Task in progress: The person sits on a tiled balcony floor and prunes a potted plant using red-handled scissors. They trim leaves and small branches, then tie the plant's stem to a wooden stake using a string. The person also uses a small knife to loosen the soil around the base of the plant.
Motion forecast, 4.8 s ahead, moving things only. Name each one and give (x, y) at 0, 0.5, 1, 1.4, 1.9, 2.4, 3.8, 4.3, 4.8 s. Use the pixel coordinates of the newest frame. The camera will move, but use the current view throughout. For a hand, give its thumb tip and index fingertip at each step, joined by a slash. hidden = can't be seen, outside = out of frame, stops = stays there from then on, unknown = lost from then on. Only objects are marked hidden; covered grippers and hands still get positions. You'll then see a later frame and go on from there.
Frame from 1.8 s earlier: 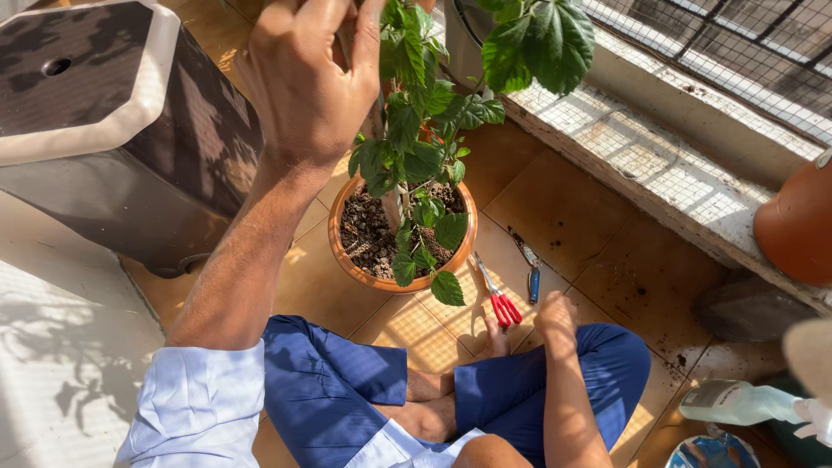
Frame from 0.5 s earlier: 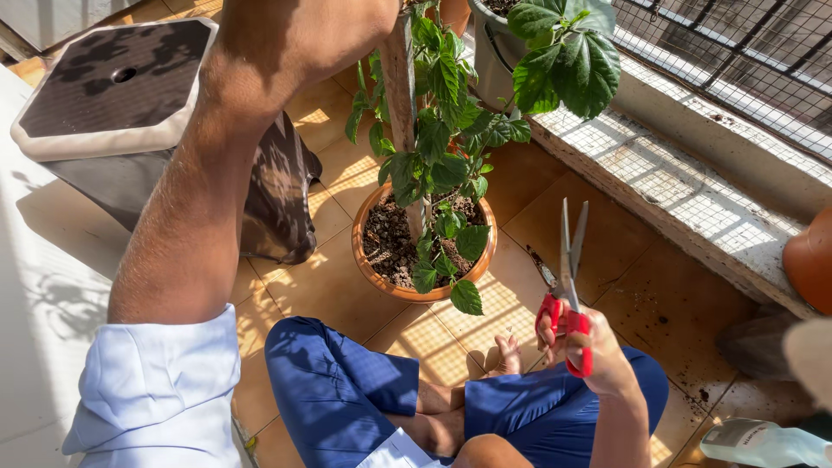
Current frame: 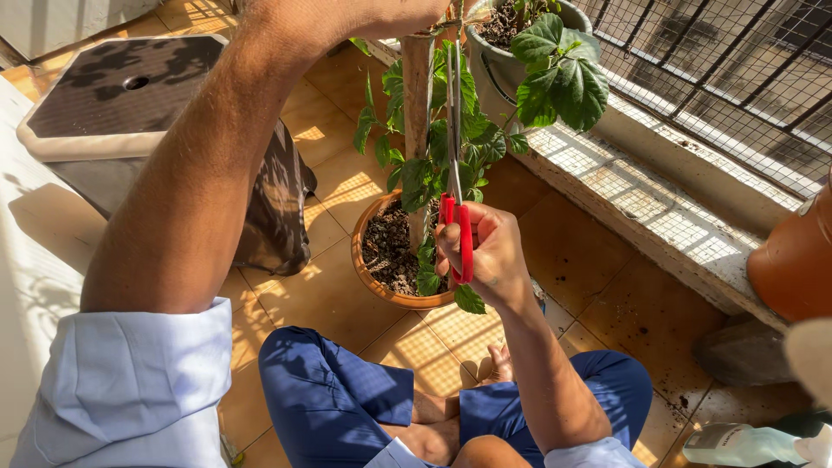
red-handled scissors: (455, 195) (450, 149) (447, 104) (446, 98) (444, 84) (441, 84) (446, 97) (462, 259) (456, 287)
leafy green plant: (449, 135) (443, 133) (426, 121) (420, 120) (412, 120) (409, 124) hidden hidden (446, 169)
wooden stake: (417, 109) (414, 107) (411, 102) (411, 101) (407, 101) (402, 101) hidden hidden (404, 118)
red and yellow string: hidden (430, 26) hidden hidden hidden hidden hidden hidden (381, 22)
right hand: (446, 224)/(441, 234) (438, 172)/(439, 197) (433, 122)/(431, 155) (432, 114)/(428, 154) (439, 96)/(427, 139) (437, 95)/(423, 139) (439, 110)/(428, 146) (451, 287)/(450, 288) (443, 310)/(450, 316)

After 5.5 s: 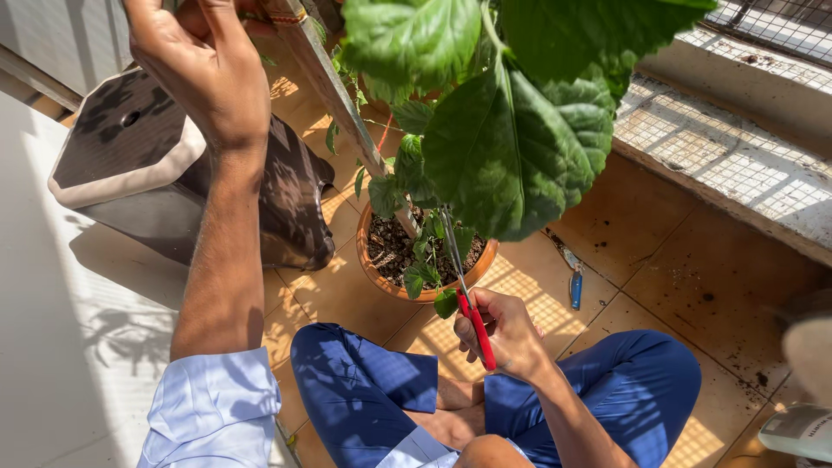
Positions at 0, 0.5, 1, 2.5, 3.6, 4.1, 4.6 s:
red-handled scissors: (465, 296) (465, 300) (468, 299) (445, 322) (443, 328) (468, 356) (478, 345)
leafy green plant: (422, 162) (420, 159) (416, 156) (421, 161) hidden hidden (404, 156)
red and yellow string: (283, 17) (308, 10) (334, 3) hidden hidden hidden outside
right hand: (453, 319)/(455, 320) (455, 326)/(453, 322) (460, 326)/(464, 328) (441, 344)/(448, 348) (437, 352)/(451, 355) (473, 381)/(494, 373) (485, 361)/(507, 354)

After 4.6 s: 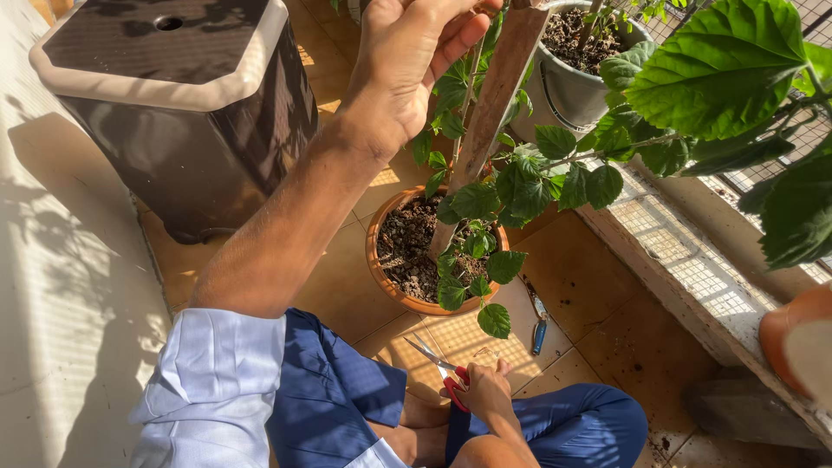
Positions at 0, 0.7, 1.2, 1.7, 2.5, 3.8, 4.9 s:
red-handled scissors: (442, 368) (432, 360) (428, 360) (428, 358) (427, 374) (433, 364) (425, 376)
leafy green plant: (514, 175) hidden hidden (527, 187) hidden (500, 183) (493, 193)
red and yellow string: (520, 7) hidden hidden (484, 39) hidden (421, 46) (455, 51)
right hand: (446, 385)/(467, 384) (438, 381)/(453, 367) (435, 380)/(449, 367) (429, 378)/(444, 363) (431, 397)/(449, 390) (441, 386)/(454, 374) (505, 42)/(501, 24)

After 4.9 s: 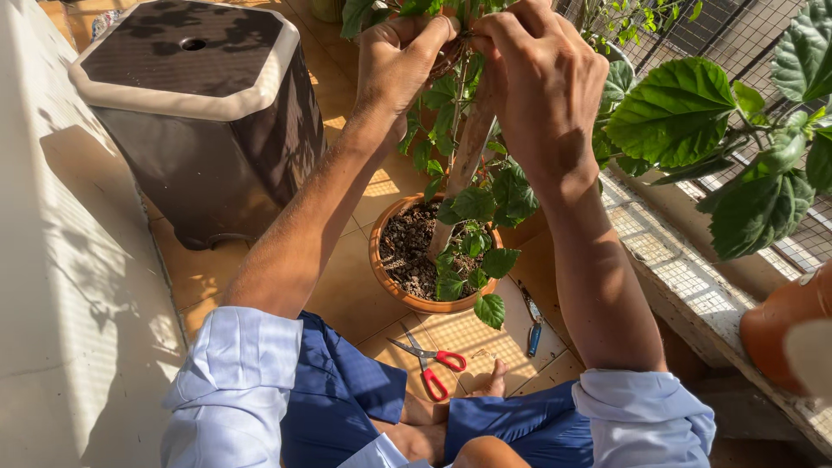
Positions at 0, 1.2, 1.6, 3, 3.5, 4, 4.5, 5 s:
leafy green plant: (484, 182) (494, 182) (499, 183) (497, 186) (491, 183) (499, 182) stops
red and yellow string: (449, 55) (463, 46) (446, 45) (464, 48) (446, 56) (479, 64) (519, 73) (521, 106)
left hand: (448, 23)/(455, 34) (452, 43)/(457, 13) (449, 44)/(450, 20) (444, 49)/(445, 51) (432, 35)/(449, 45) (429, 34)/(447, 38) (458, 28)/(448, 56) (465, 41)/(436, 63)
right hand: (492, 45)/(488, 28) (517, 26)/(517, 10) (486, 50)/(471, 17) unknown

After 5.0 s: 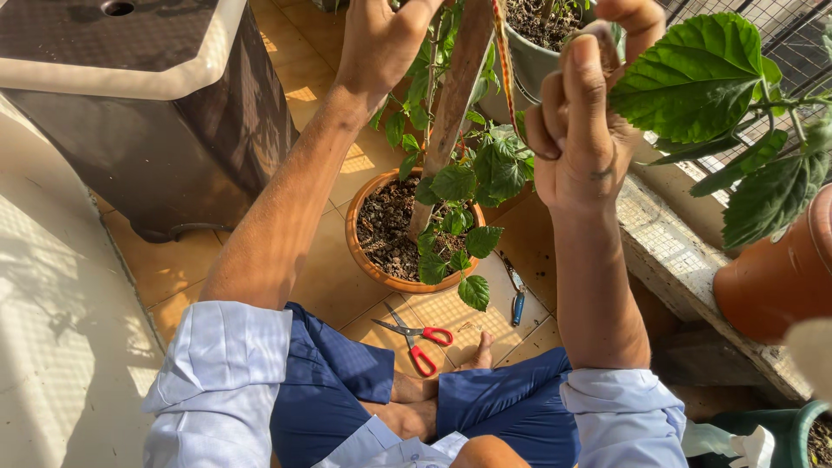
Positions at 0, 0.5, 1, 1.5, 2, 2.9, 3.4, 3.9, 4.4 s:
leafy green plant: (481, 156) (488, 156) (496, 156) (494, 157) (490, 161) (466, 150) (485, 106) (484, 116) (451, 116)
wooden stake: (455, 104) (455, 104) (455, 104) (456, 107) (446, 121) (444, 148) (458, 217) (451, 62) (446, 60)
red and yellow string: (503, 65) (537, 290) (550, 291) (517, 221) (524, 219) hidden hidden (631, 193) hidden
right hand: (576, 57)/(584, 36) (584, 200)/(581, 181) (564, 211)/(559, 207) (530, 134)/(536, 128) (552, 109)/(551, 113) (490, 94)/(484, 95) (474, 123)/(480, 93) (625, 80)/(623, 56) (470, 20)/(460, 26)

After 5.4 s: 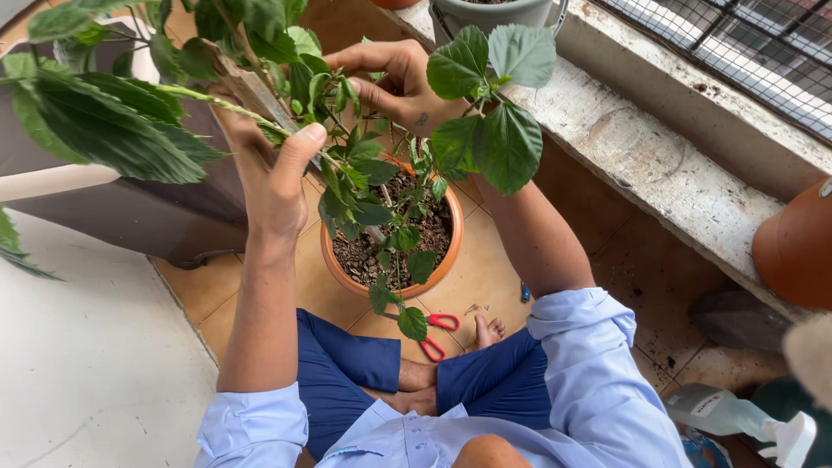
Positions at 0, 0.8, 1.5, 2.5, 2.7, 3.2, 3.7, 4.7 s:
leafy green plant: (345, 143) (358, 163) (363, 176) (362, 172) (365, 166) (366, 171) (371, 166) (385, 191)
wooden stake: (270, 110) (274, 108) (279, 116) (301, 103) (300, 88) (313, 114) (378, 259) hidden
red and yellow string: hidden hidden (500, 243) hidden hidden hidden (486, 308) (486, 308)
left hand: (314, 134)/(252, 74) (311, 140)/(243, 76) (303, 140)/(232, 79) (335, 143)/(249, 89) (340, 141)/(298, 96) (339, 150)/(269, 88) (383, 171)/(351, 139) (366, 177)/(324, 137)
right hand: (353, 87)/(329, 65) (410, 103)/(410, 102) (497, 244)/(506, 239) (390, 213)/(389, 193) (386, 200)/(386, 187) (405, 183)/(403, 181) (392, 202)/(393, 196) (533, 251)/(536, 247)

